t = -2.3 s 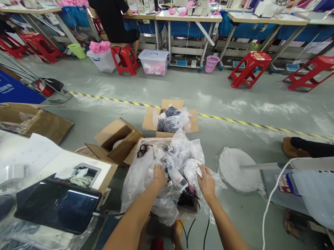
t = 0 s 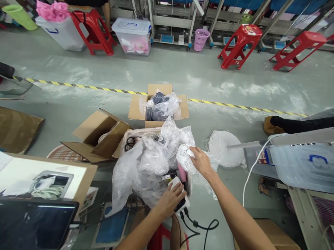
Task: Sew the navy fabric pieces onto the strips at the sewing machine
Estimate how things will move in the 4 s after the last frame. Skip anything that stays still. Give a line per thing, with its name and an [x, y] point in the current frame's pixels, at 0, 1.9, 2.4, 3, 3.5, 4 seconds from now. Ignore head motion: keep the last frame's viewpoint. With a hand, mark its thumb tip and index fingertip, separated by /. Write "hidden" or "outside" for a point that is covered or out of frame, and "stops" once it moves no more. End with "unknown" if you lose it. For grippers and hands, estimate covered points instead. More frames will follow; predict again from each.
clear plastic bag: [154, 157] [145, 142] [152, 140] [176, 131] hidden hidden
crumpled white plastic bag: [186, 157] [181, 154] [184, 143] stops
left hand: [178, 206]/[186, 194] [155, 148]/[151, 144] unknown
right hand: [193, 156]/[188, 148] [184, 161]/[176, 153] [158, 184]/[159, 179] [237, 192]/[224, 188] outside unknown

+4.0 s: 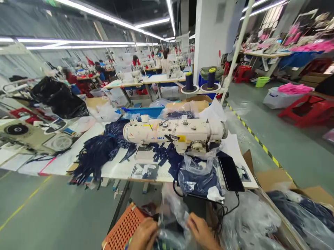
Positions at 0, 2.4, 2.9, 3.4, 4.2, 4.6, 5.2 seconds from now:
clear plastic bag: [172, 217] hidden hidden [142, 215] [133, 211] [121, 218] [125, 219]
bunch of navy fabric pieces: [171, 158] [164, 154] [164, 161] [153, 186] [156, 178] [151, 186] [143, 201]
right hand: [190, 219]/[189, 227] [168, 160]/[165, 160] [170, 161]/[165, 161] [152, 187]/[153, 183] [154, 178]/[157, 175] unknown

